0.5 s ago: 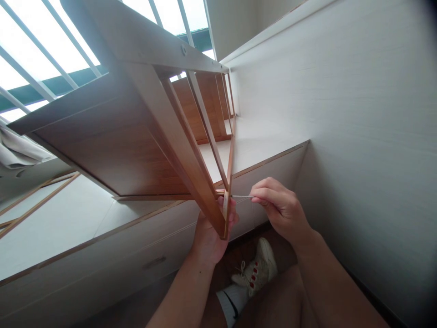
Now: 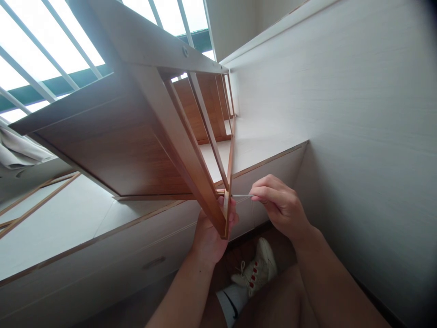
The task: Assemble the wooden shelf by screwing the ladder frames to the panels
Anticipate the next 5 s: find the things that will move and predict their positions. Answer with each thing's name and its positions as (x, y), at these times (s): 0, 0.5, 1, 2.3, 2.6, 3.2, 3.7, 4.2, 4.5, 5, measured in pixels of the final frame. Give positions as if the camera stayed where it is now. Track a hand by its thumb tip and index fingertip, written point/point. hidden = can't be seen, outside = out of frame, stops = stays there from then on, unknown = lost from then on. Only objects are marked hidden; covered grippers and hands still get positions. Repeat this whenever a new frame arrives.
silver hex key: (244, 196) (244, 195) (245, 196) (245, 194) (246, 194) (251, 189) (245, 195) (246, 194) (246, 195) (255, 187)
right hand: (256, 197)/(252, 201) (255, 195)/(249, 199) (252, 195)/(257, 215) (256, 196)/(250, 198) (252, 194)/(254, 208) (259, 193)/(261, 206) (256, 199)/(253, 202) (258, 195)/(251, 200) (252, 195)/(254, 206) (265, 181)/(267, 205)

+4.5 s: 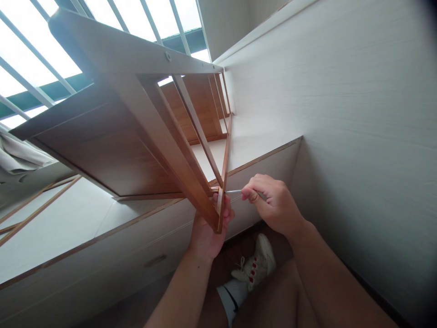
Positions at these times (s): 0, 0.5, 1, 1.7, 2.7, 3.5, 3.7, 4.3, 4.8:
silver hex key: (238, 191) (246, 184) (239, 193) (239, 192) (244, 186) (239, 191) stops
right hand: (244, 192)/(247, 203) (256, 178)/(259, 201) (246, 195)/(250, 203) (247, 193)/(246, 201) (251, 189)/(254, 198) (248, 192)/(246, 199) (244, 188)/(253, 206) (246, 184)/(254, 208) (247, 191)/(255, 205)

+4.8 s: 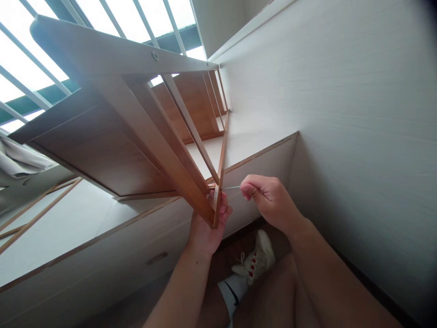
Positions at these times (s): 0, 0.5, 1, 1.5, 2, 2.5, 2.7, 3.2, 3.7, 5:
right hand: (241, 187)/(250, 201) (240, 189)/(244, 196) (242, 188)/(241, 194) (241, 190)/(241, 195) (241, 179)/(241, 199) (241, 188)/(244, 197) (239, 191)/(240, 197) stops

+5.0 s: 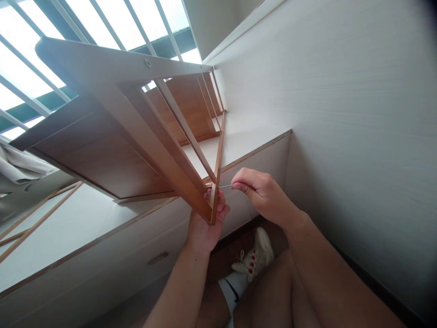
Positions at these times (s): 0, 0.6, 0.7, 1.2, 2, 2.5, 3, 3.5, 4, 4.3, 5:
silver hex key: (229, 186) (229, 185) (229, 185) (230, 183) (230, 187) (230, 186) (230, 186) (239, 185) (231, 186) stops
right hand: (235, 186)/(236, 192) (234, 182)/(234, 194) (235, 180)/(235, 194) (235, 184)/(235, 189) (237, 188)/(233, 190) (234, 181)/(235, 194) (235, 181)/(233, 195) (241, 179)/(238, 184) (237, 185)/(230, 186) (238, 187)/(232, 189) (237, 186)/(226, 184)

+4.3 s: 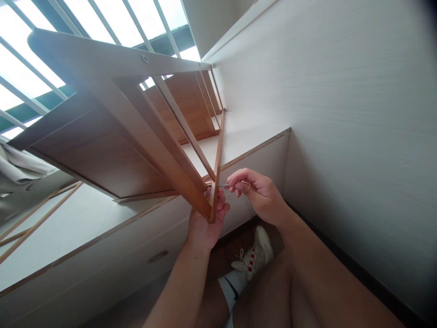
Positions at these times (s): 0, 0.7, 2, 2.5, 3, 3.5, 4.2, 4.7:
right hand: (237, 185)/(230, 187) (236, 184)/(225, 182) (236, 187)/(236, 194) (239, 186)/(236, 192) (238, 185)/(233, 190) stops

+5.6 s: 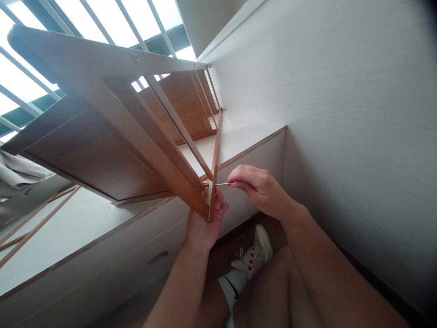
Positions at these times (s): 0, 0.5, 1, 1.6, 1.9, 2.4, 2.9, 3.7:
silver hex key: (227, 184) (228, 181) (227, 183) (227, 182) (227, 183) (227, 182) (227, 182) (237, 182)
left hand: (209, 189)/(211, 190) (208, 188)/(211, 190) (208, 189)/(210, 190) (209, 188)/(211, 191) (209, 188)/(211, 191) (208, 188)/(211, 190) (209, 189)/(211, 190) (205, 202)/(207, 200)
right hand: (234, 185)/(231, 189) (234, 182)/(225, 176) (234, 180)/(227, 182) (232, 183)/(230, 186) (230, 182)/(234, 193) (232, 183)/(232, 189) (232, 183)/(230, 187) (244, 182)/(242, 189)

